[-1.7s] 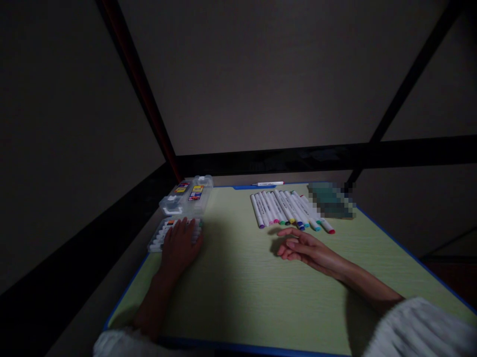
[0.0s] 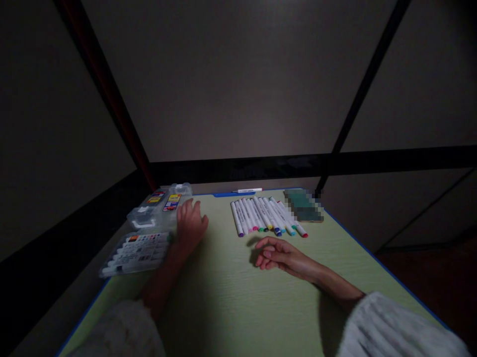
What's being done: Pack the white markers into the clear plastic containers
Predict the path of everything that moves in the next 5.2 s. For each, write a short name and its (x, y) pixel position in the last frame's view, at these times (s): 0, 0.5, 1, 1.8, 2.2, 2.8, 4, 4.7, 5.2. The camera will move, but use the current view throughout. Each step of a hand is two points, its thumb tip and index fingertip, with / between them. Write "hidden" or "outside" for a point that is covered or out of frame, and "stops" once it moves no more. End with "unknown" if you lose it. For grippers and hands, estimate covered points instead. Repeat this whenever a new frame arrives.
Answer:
empty clear plastic container with label: (174, 201) (175, 200) (177, 202) (185, 198) (223, 191) (260, 233) (260, 229) (251, 229) (243, 231)
left hand: (204, 215)/(200, 203) (187, 215)/(176, 204) (187, 216)/(176, 204) (191, 214)/(178, 201) (219, 218)/(210, 197) (229, 257)/(239, 238) (230, 239)/(215, 211) (232, 229)/(228, 226) (244, 244)/(237, 228)
right hand: (264, 253)/(258, 248) (263, 255)/(258, 250) (262, 255)/(258, 254) (262, 256)/(258, 255) (267, 242)/(261, 240) (302, 212)/(285, 208) (296, 227)/(284, 213) (286, 248)/(271, 221) (276, 262)/(258, 229)

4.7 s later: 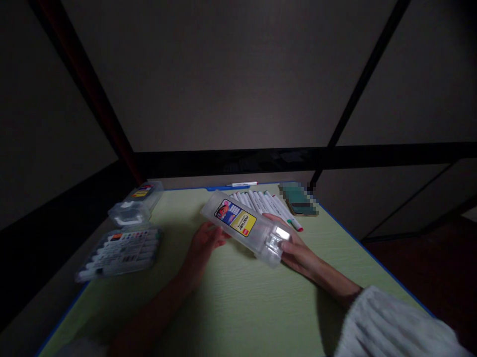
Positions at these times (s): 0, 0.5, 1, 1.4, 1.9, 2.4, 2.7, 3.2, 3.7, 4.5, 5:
left hand: (225, 226)/(221, 223) (238, 242)/(230, 224) (243, 245)/(232, 232) (244, 246)/(233, 233) (244, 246)/(235, 233) (243, 245)/(234, 233) (243, 245)/(234, 234) (244, 245)/(234, 234) (244, 245)/(235, 234) (247, 246)/(238, 235) (247, 247)/(239, 237)
right hand: (282, 246)/(266, 217) (272, 260)/(252, 225) (266, 266)/(255, 227) (266, 267)/(255, 246) (265, 267)/(259, 253) (265, 266)/(259, 253) (264, 267)/(259, 253) (264, 266)/(258, 252) (264, 267)/(259, 253) (267, 272)/(259, 258) (266, 269)/(259, 258)

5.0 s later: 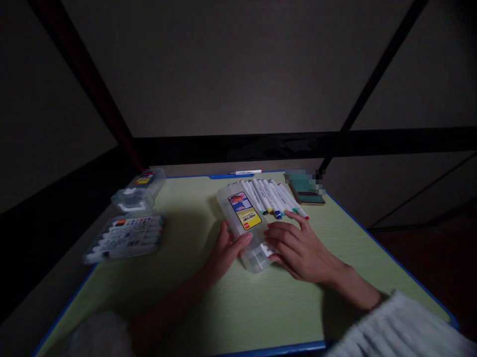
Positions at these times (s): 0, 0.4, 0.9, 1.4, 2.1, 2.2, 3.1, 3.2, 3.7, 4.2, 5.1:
empty clear plastic container with label: (248, 222) (246, 223) (252, 225) (250, 224) (240, 217) (239, 217) (239, 218) (239, 218) (239, 222) (234, 221) (226, 218)
left hand: (251, 235)/(242, 225) (251, 234)/(241, 224) (252, 237)/(243, 224) (250, 236)/(243, 222) (238, 226)/(233, 218) (237, 226)/(232, 218) (240, 228)/(232, 219) stops
right hand: (270, 257)/(263, 246) (270, 253)/(265, 246) (273, 247)/(265, 248) (268, 239)/(267, 241) (274, 227)/(257, 219) (272, 229)/(256, 221) (270, 238)/(257, 219) (267, 240)/(256, 218) (262, 249)/(257, 224) (266, 263)/(257, 224) (260, 278)/(253, 226)

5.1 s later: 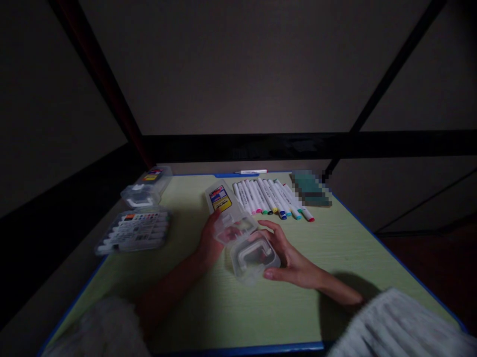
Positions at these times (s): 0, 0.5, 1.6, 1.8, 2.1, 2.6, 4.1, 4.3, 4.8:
empty clear plastic container with label: (231, 216) (226, 215) (227, 216) (226, 215) (225, 214) (224, 210) (219, 200) (217, 195) (214, 193)
left hand: (222, 209)/(232, 213) (219, 207)/(228, 211) (219, 206)/(227, 205) (218, 205)/(225, 205) (215, 200)/(225, 202) (211, 198)/(223, 199) (214, 216)/(199, 193) (213, 212)/(200, 193) (230, 229)/(229, 225)
right hand: (265, 276)/(259, 225) (257, 277)/(256, 230) (254, 278)/(246, 244) (255, 274)/(246, 244) (256, 271)/(247, 245) (257, 266)/(249, 244) (257, 260)/(253, 250) stops

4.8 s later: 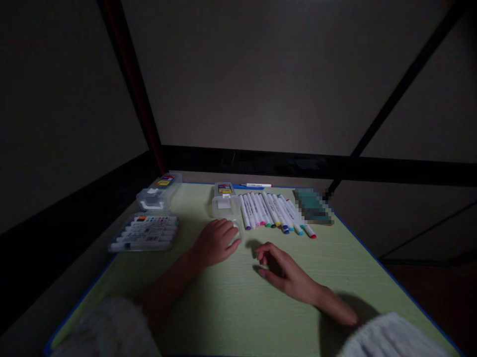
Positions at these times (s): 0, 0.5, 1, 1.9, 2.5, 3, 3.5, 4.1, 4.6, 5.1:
empty clear plastic container with label: (224, 202) (221, 199) (217, 195) stops
white marker with light turquoise cap: (291, 215) (291, 215) (291, 215) (291, 215) (295, 213) (294, 211) (261, 210) (248, 227) stops
left hand: (237, 237)/(236, 233) (235, 236)/(231, 240) (228, 229)/(227, 232) (237, 236)/(244, 235) (241, 241)/(246, 241) (242, 244)/(247, 246) (243, 243)/(249, 242) stops
right hand: (261, 271)/(258, 261) (261, 271)/(258, 262) (261, 272)/(257, 261) (302, 213)/(300, 212) (298, 229)/(300, 229) (301, 226)/(301, 225) (272, 232)/(277, 235) (261, 245)/(264, 247) (255, 245)/(257, 246) (273, 226)/(275, 232)

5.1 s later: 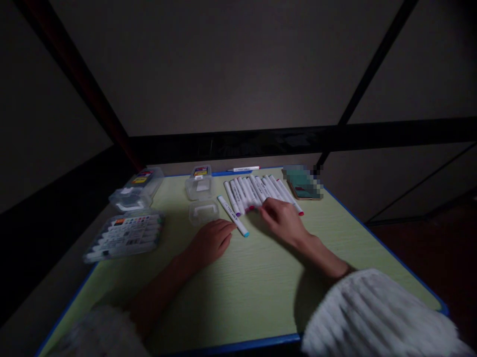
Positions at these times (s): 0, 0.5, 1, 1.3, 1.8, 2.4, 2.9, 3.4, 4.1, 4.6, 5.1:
white marker with light turquoise cap: (233, 216) (233, 216) (231, 218) (228, 218) (228, 216) (227, 213) stops
white marker with blue cap: (274, 192) (274, 192) (273, 193) (273, 193) (273, 193) (275, 184) (237, 210) (232, 211) (230, 210) stops
left hand: (230, 235)/(240, 229) (230, 234)/(238, 229) (231, 235)/(238, 230) (236, 242)/(245, 234) (234, 238)/(241, 232) (232, 236)/(238, 227) (230, 234)/(234, 227) (229, 233)/(234, 222) (228, 232)/(236, 223) (229, 233)/(236, 221) (229, 234)/(237, 218)
right hand: (260, 211)/(263, 216) (281, 207)/(287, 214) (278, 209)/(285, 213) (280, 208)/(284, 212) (280, 209)/(285, 211) (282, 193)/(284, 192) (250, 225)/(251, 225) (243, 229)/(238, 224) (242, 232)/(231, 223) stops

